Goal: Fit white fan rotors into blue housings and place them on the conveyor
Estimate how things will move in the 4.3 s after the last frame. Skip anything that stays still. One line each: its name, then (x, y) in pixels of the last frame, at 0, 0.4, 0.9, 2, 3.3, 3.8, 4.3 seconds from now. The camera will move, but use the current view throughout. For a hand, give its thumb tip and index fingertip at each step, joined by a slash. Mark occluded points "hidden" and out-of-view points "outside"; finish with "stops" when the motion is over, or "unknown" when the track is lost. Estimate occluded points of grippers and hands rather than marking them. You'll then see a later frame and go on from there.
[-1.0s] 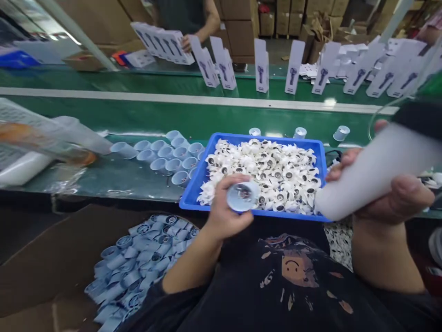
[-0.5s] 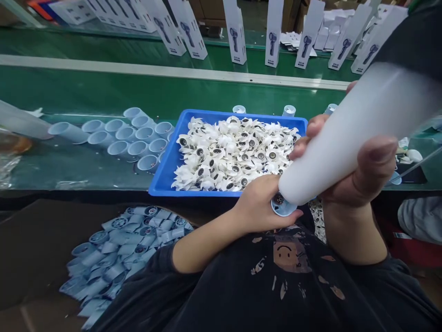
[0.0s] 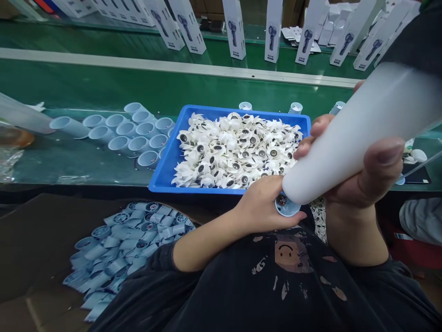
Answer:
white cylindrical dispenser with green cap: (369, 125) (361, 126) (344, 146) (344, 146) (344, 146) (362, 149) (377, 152)
light blue fan housing: (287, 204) (286, 200) (180, 190) (215, 189) hidden (212, 100) (212, 100)
light blue fan housing: hidden hidden hidden hidden hidden (151, 160) (93, 173)
left hand: (304, 211)/(292, 195) (302, 216)/(295, 178) (195, 201)/(199, 177) (239, 203)/(237, 175) (222, 88)/(214, 83) (159, 173)/(150, 161) (114, 175)/(76, 149)

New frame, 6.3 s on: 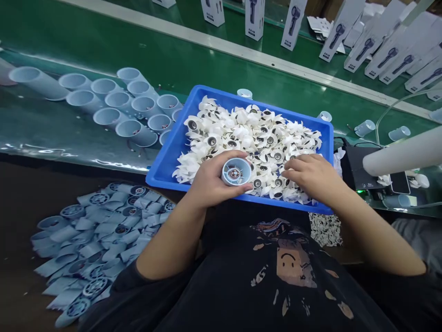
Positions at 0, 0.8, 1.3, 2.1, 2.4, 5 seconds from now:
white cylindrical dispenser with green cap: (404, 154) (404, 154) (404, 154) (404, 154) (404, 154) (400, 166)
light blue fan housing: (236, 172) (244, 188) (256, 202) (277, 189) (277, 190) (267, 90)
white fan rotor: hidden (286, 179) (262, 202) (281, 188) (283, 189) hidden
left hand: (254, 187)/(247, 158) (253, 202)/(247, 167) (268, 213)/(270, 183) (276, 205)/(287, 170) (280, 199)/(290, 172) (160, 162)/(113, 122)
right hand: (293, 174)/(286, 180) (297, 184)/(280, 168) (265, 200)/(257, 199) (309, 244)/(284, 194) (292, 203)/(284, 189) (435, 159)/(393, 132)

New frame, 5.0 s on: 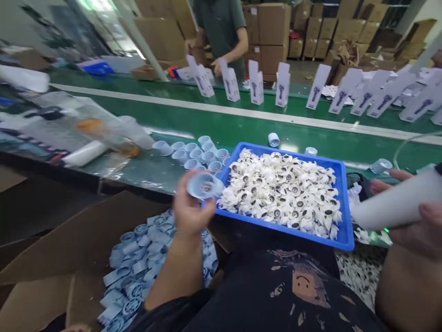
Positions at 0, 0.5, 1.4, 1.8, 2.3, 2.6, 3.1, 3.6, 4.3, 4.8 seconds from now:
white cylindrical dispenser with green cap: (404, 198) (412, 187) (396, 181) (402, 167) (402, 167) (402, 167) (402, 167) (402, 167) (402, 167) (403, 187)
light blue fan housing: (205, 186) (317, 241) (317, 249) (236, 189) (237, 193) (237, 195) (257, 226) (260, 232) (263, 127) (267, 143)
white fan rotor: hidden hidden hidden hidden hidden (289, 187) (275, 218) (269, 228) (259, 126) hidden
left hand: (212, 193)/(196, 170) (333, 256)/(324, 232) (331, 271)/(327, 231) (252, 195)/(240, 178) (257, 199)/(249, 181) (257, 199)/(249, 181) (271, 239)/(270, 209) (271, 233)/(275, 214) (264, 138)/(259, 122) (215, 161)/(216, 157)
right hand: (416, 192)/(382, 170) outside/(362, 178) (439, 186)/(387, 151) unknown

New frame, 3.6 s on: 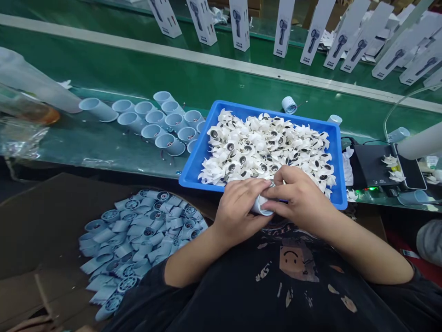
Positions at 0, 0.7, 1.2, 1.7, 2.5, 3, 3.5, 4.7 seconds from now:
white cylindrical dispenser with green cap: (423, 143) (423, 143) (416, 157) (410, 170) (430, 130) (417, 134) (410, 156) (410, 156)
light blue fan housing: (262, 204) (248, 73) (256, 98) stops
light blue fan housing: hidden hidden hidden (199, 156) (310, 207) (305, 201) (231, 163) (266, 190)
white fan rotor: (268, 198) (241, 78) hidden hidden hidden hidden hidden hidden
left hand: (270, 203)/(274, 183) (249, 96)/(240, 71) (187, 126)/(188, 121) (212, 164)/(186, 138) (336, 211)/(330, 194) (321, 213)/(324, 180) (251, 169)/(225, 146) (276, 200)/(277, 171)

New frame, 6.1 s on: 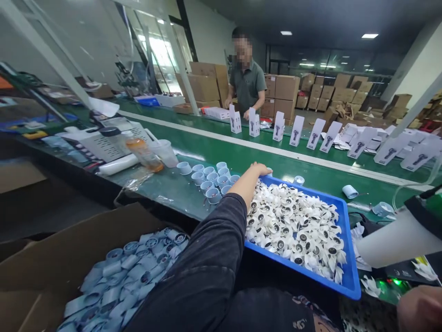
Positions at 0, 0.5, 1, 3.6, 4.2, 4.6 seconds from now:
white cylindrical dispenser with green cap: (404, 235) (410, 248) (417, 264) (394, 228) stops
light blue fan housing: (213, 196) (213, 194) (229, 224) (257, 229) (261, 232) (252, 252)
white fan rotor: hidden hidden hidden hidden (298, 213) (292, 225)

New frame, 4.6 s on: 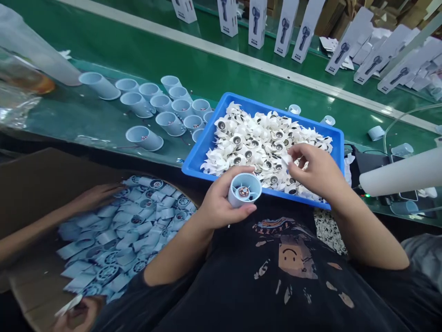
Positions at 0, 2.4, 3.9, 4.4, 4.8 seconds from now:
white cylindrical dispenser with green cap: (404, 173) (412, 183) (413, 162) (407, 166) (407, 166)
light blue fan housing: (244, 190) (285, 105) stops
light blue fan housing: hidden (175, 144) (317, 210) (236, 175) (220, 178)
left hand: (257, 209)/(255, 169) (200, 154)/(173, 120) (329, 222)/(329, 198) (252, 187)/(242, 159) (241, 191)/(229, 163)
right hand: (289, 164)/(285, 159) outside/(431, 130) unknown

